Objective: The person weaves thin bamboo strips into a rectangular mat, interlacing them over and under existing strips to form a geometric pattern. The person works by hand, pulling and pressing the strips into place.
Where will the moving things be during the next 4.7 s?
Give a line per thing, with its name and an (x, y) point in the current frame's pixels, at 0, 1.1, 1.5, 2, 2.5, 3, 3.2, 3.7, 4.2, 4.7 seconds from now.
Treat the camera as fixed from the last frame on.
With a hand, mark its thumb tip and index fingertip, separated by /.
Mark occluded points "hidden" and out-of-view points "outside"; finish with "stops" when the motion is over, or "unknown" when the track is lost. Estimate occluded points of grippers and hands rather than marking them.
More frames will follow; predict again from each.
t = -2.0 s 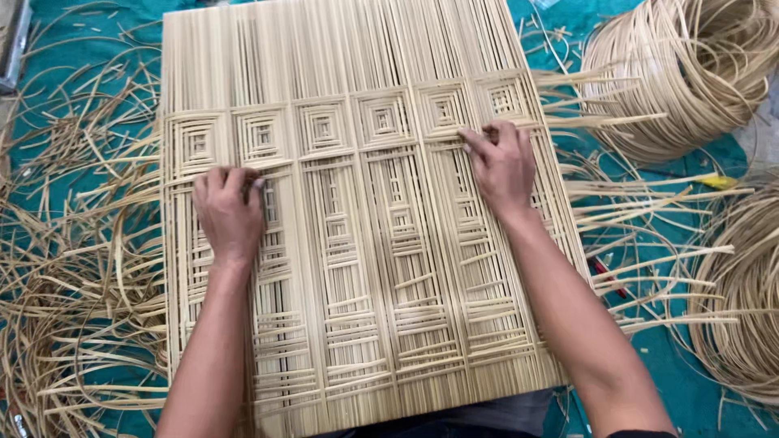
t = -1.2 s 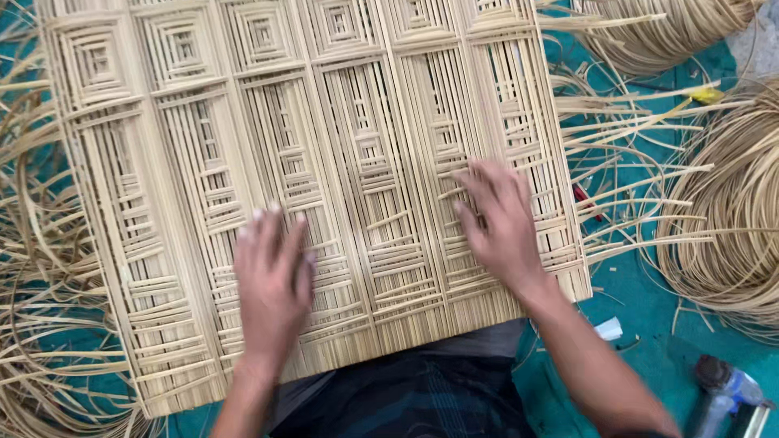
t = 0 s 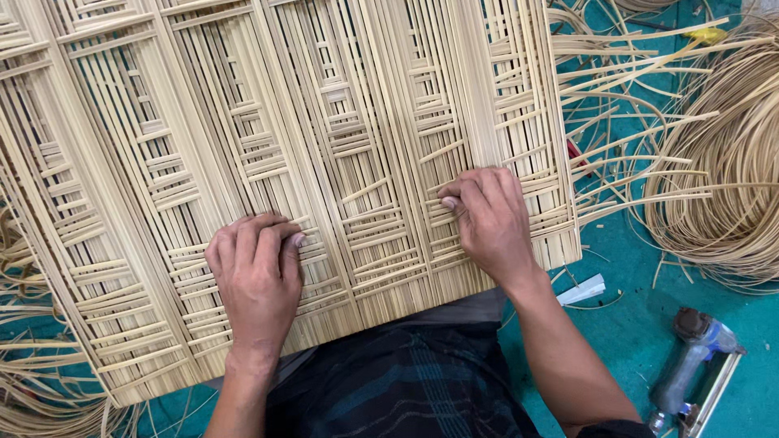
thin bamboo strip: (365, 190) (360, 173) (352, 149) (339, 103) (332, 88) (325, 62) (326, 59) (326, 59) (316, 33) (307, 26)
left hand: (302, 230)/(295, 232) (287, 193)/(281, 192) (275, 169)/(270, 171) (260, 137)/(253, 133) (256, 124)/(250, 122) (249, 110)/(243, 108) (262, 100)/(252, 92) (390, 101)/(365, 59) (382, 80)/(352, 30) (235, 188)/(175, 149)
right hand: (445, 194)/(446, 195) (434, 160)/(436, 157) (425, 139)/(437, 134) (410, 80)/(425, 78) (401, 60)/(414, 55) (382, 46)/(407, 26) (413, 44)/(422, 24) (516, 38)/(516, 27) outside (400, 34)/(397, 11)

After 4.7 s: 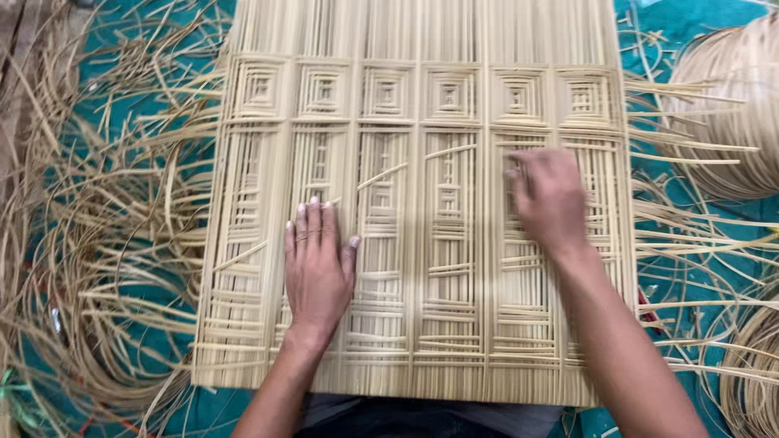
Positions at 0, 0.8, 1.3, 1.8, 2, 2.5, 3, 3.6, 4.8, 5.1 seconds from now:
thin bamboo strip: (448, 151) (373, 167) (364, 175) (359, 178) (360, 177) (368, 178) (434, 148) (443, 144) (450, 139) (455, 133)
left hand: (362, 241)/(338, 204) (184, 275)/(191, 257) (187, 284)/(187, 279) (189, 285)/(188, 275) (196, 281)/(188, 276) (186, 272)/(184, 268) (186, 143)/(177, 152) (204, 141)/(199, 136) (336, 162)/(338, 145) (373, 167)/(371, 142)
right hand: (513, 171)/(516, 157) (322, 210)/(313, 201) (296, 214)/(301, 208) (290, 218)/(291, 216) (291, 219)/(290, 215) (297, 211)/(298, 207) (311, 143)/(316, 139) (320, 139)/(316, 138) (514, 170)/(521, 155) (526, 172)/(534, 148)

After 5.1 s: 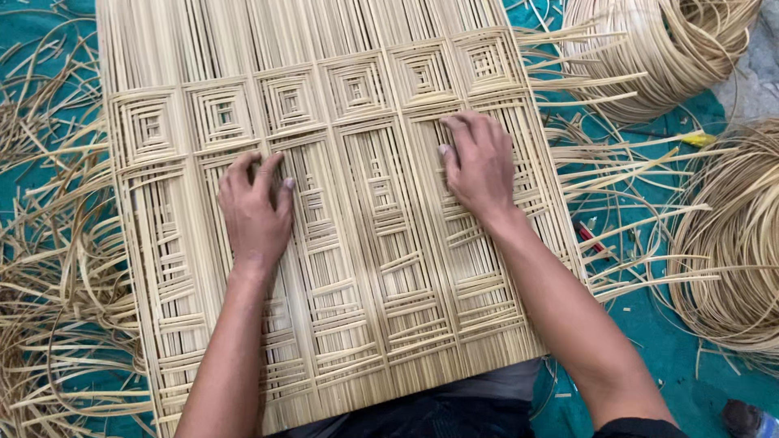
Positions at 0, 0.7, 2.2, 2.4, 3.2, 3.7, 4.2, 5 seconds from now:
thin bamboo strip: hidden hidden (402, 261) (402, 261) (402, 261) (402, 261) (402, 261) (395, 232)
left hand: (292, 183)/(282, 159) (290, 178)/(284, 157) (317, 242)/(304, 215) (317, 242)/(306, 217) (317, 241)/(306, 215) (314, 240)/(303, 216) (313, 242)/(302, 217) (347, 260)/(339, 257)
right hand: (444, 149)/(445, 124) (499, 142)/(508, 113) (478, 222)/(473, 195) (479, 222)/(475, 197) (477, 222)/(475, 196) (478, 219)/(475, 196) (460, 237)/(461, 232) (455, 207)/(461, 198)

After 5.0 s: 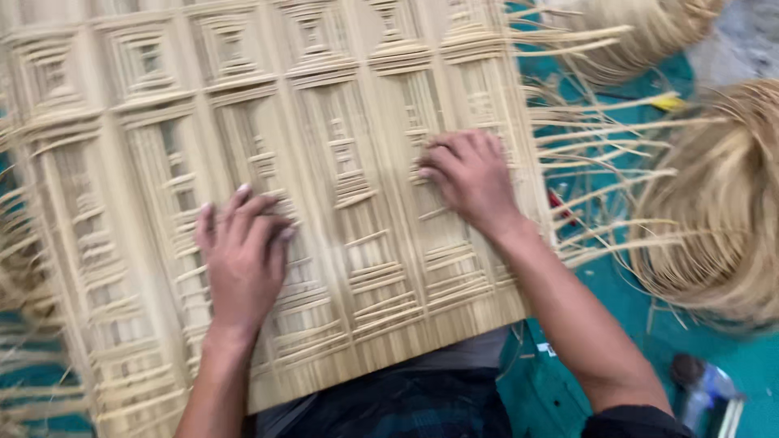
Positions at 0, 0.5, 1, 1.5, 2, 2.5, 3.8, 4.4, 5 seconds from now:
thin bamboo strip: (355, 200) (359, 197) (359, 195) (358, 194) (344, 155) (330, 148) (327, 138) (327, 115) (323, 113)
left hand: (300, 232)/(291, 228) (304, 207)/(290, 202) (302, 220)/(297, 202) (303, 211)/(293, 205) (289, 178)/(271, 174) (296, 222)/(246, 189) outside outside (213, 165)/(195, 129)
right hand: (421, 171)/(427, 162) (505, 180)/(498, 165) (550, 166)/(554, 166) (549, 145)/(549, 142) (508, 91)/(517, 59) (396, 127)/(394, 120) (172, 166)/(174, 160) (150, 126)/(161, 119) (367, 134)/(362, 108)

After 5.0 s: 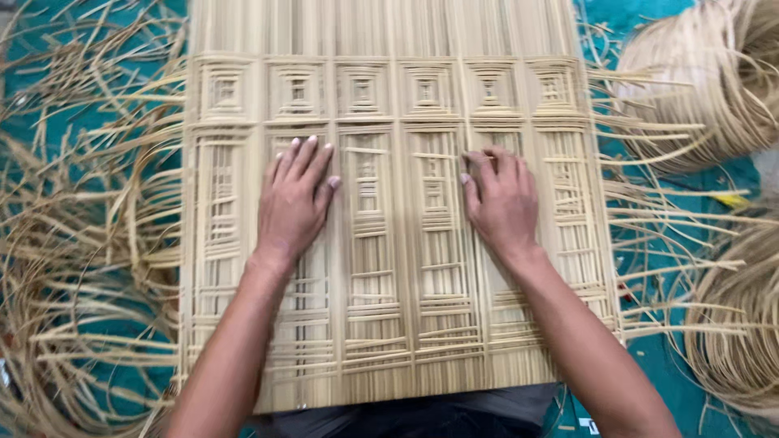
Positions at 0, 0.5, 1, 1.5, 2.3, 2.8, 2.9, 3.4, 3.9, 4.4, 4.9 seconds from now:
thin bamboo strip: (433, 156) (435, 142) (430, 141) (434, 141) (446, 141) (446, 141) (446, 141) (446, 141) (446, 141) hidden hidden
left hand: (338, 181)/(331, 151) (376, 184)/(364, 148) (375, 180)/(361, 144) (379, 182)/(363, 146) (392, 251)/(388, 214) (393, 247)/(389, 211) (393, 247)/(389, 210) (392, 247)/(385, 208) (392, 245)/(388, 210) (407, 226)/(391, 181) (522, 222)/(534, 189)
right hand: (465, 179)/(468, 157) (495, 165)/(496, 144) (560, 164)/(562, 140) (573, 171)/(564, 143) (526, 234)/(522, 208) (537, 232)/(531, 207) (536, 231)/(530, 206) (530, 232)/(524, 202) (537, 233)/(525, 210) (526, 208)/(519, 181) (623, 224)/(625, 218)

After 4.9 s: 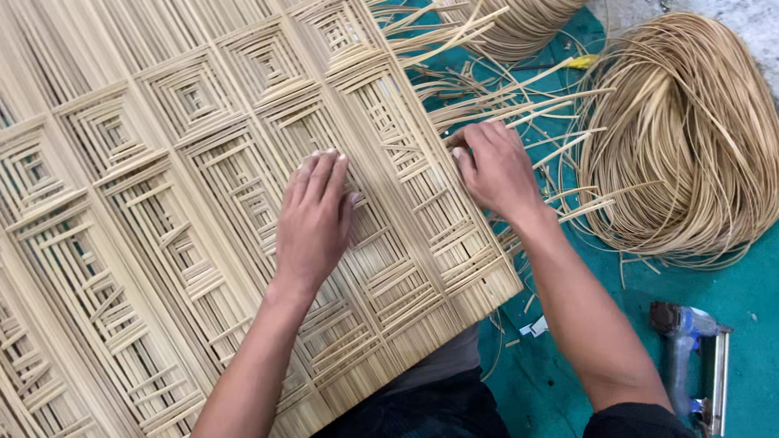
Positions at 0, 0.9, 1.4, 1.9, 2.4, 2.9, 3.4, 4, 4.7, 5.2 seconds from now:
thin bamboo strip: (278, 249) (278, 249) (279, 247) (275, 244) (267, 221) (230, 181) (201, 193) (193, 182) (120, 215) (189, 183)
left hand: (354, 200)/(345, 163) (396, 183)/(391, 144) (398, 183)/(392, 145) (374, 169)/(328, 130) (336, 181)/(300, 140) (217, 255)/(170, 233) (155, 297)/(97, 283) outside outside outside
right hand: (459, 151)/(458, 144) (455, 151)/(459, 146) (451, 152)/(458, 158) (420, 74)/(431, 74) (402, 80)/(404, 63) (222, 189)/(223, 179) (156, 229)/(140, 222) (70, 284)/(55, 283) outside outside

